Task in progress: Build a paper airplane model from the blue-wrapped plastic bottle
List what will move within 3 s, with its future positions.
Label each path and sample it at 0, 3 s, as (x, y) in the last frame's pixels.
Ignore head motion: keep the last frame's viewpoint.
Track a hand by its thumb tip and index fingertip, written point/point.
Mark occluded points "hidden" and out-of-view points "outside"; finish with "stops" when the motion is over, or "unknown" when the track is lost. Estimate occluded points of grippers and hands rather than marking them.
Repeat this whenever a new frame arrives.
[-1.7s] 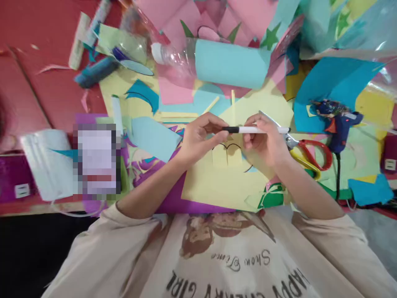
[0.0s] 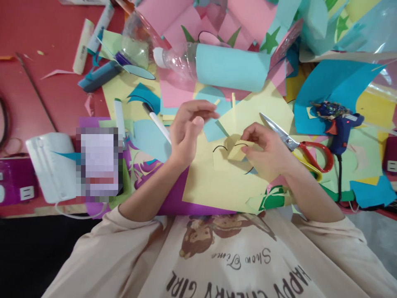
folded yellow paper piece: (236, 149) (228, 142)
left hand: (198, 118)/(210, 109) (237, 145)/(231, 164)

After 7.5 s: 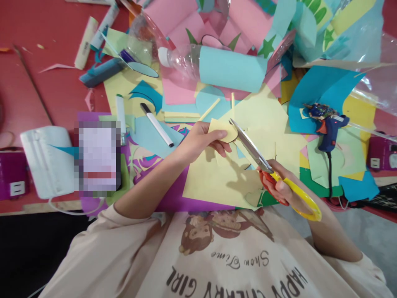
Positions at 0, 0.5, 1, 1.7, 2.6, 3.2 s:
folded yellow paper piece: (223, 131) (222, 130) (221, 128) (222, 105) stops
folded yellow paper piece: hidden hidden hidden (222, 154) (221, 153) (227, 144)
scissors with red and yellow handles: hidden hidden (264, 166) (274, 160) (274, 155) (273, 156)
left hand: (229, 134)/(229, 141) (227, 131)/(227, 138) (226, 130)/(225, 137) (215, 112)/(214, 106) (225, 155)/(218, 147) (233, 145)/(231, 126)

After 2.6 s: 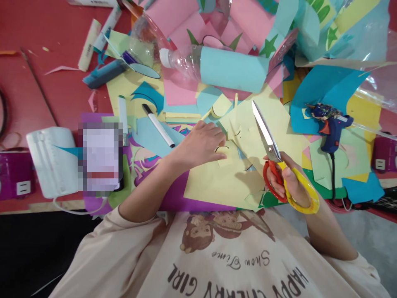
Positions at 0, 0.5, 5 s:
folded yellow paper piece: (222, 154) (228, 145) (223, 134)
scissors with red and yellow handles: (275, 156) (274, 157) (260, 162)
left hand: (226, 156)/(219, 148) (235, 146)/(232, 127) (230, 134)/(225, 149)
right hand: (281, 167)/(264, 159) (289, 170)/(263, 162) (278, 179)/(248, 170)

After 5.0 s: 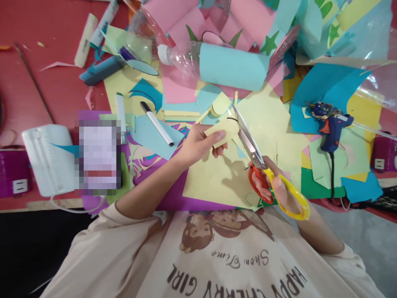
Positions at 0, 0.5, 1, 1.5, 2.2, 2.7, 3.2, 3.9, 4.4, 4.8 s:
folded yellow paper piece: (222, 132) (220, 129) (218, 127) (217, 127) (215, 125) (214, 125) (207, 119) (197, 112) (196, 108) (195, 107)
scissors with red and yellow handles: (259, 161) (261, 164) (262, 167) (262, 167) (262, 169) (262, 170) (279, 157) (278, 141) stops
left hand: (230, 133)/(224, 148) (227, 129)/(223, 145) (223, 124)/(219, 140) (222, 123)/(217, 139) (222, 120)/(216, 134) (220, 119)/(215, 134) (214, 112)/(208, 125) (198, 104)/(195, 111) (198, 102)/(190, 106) (197, 101)/(190, 108)

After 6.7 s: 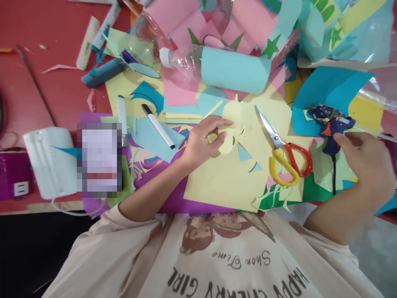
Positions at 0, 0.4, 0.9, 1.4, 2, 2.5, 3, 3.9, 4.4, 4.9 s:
dark blue hot glue gun: (334, 125) (340, 122) (345, 128) (351, 132) (277, 142) (270, 141) (269, 140) (276, 139) (278, 140) (280, 140)
left hand: (223, 133)/(232, 126) (222, 133)/(231, 124) (222, 132)/(231, 123) (223, 135)/(232, 122) (227, 141)/(236, 115) stops
right hand: (332, 138)/(344, 141) (333, 135)/(340, 137) (332, 139)/(340, 134) (329, 141)/(341, 142) (264, 151)/(268, 157) (257, 149)/(263, 157) (257, 148)/(264, 156) (260, 148)/(268, 152) (262, 147)/(271, 152) (263, 147)/(271, 151)

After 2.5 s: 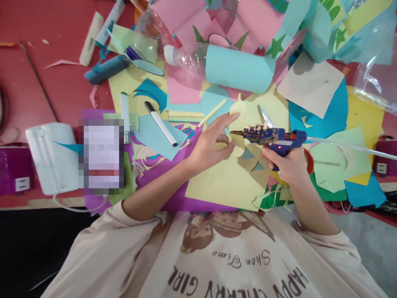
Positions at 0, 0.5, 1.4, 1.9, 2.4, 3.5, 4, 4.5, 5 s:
folded yellow paper piece: (237, 127) (237, 126) (236, 127) (237, 127) (237, 127) (225, 110) (208, 100) (211, 102) (224, 111)
folded yellow paper piece: (220, 145) (220, 145) (220, 145) (220, 145) (220, 145) (220, 145) (220, 145) (219, 144) (242, 126)
dark blue hot glue gun: (275, 140) (273, 139) (279, 138) (281, 139) (284, 140) (335, 132) (332, 130) stops
left hand: (231, 141)/(241, 114) (232, 142)/(242, 114) (231, 141)/(241, 114) (231, 141)/(240, 114) (232, 142)/(240, 113) (223, 131)/(222, 97) (210, 117)/(203, 84) (212, 117)/(207, 84) (225, 129)/(224, 99)
right hand: (260, 148)/(266, 156) (260, 147)/(267, 156) (263, 147)/(270, 152) (265, 147)/(273, 151) (266, 147)/(273, 151) (346, 126)/(342, 137) (259, 145)/(252, 149) (222, 149)/(218, 142) (238, 136)/(238, 120)

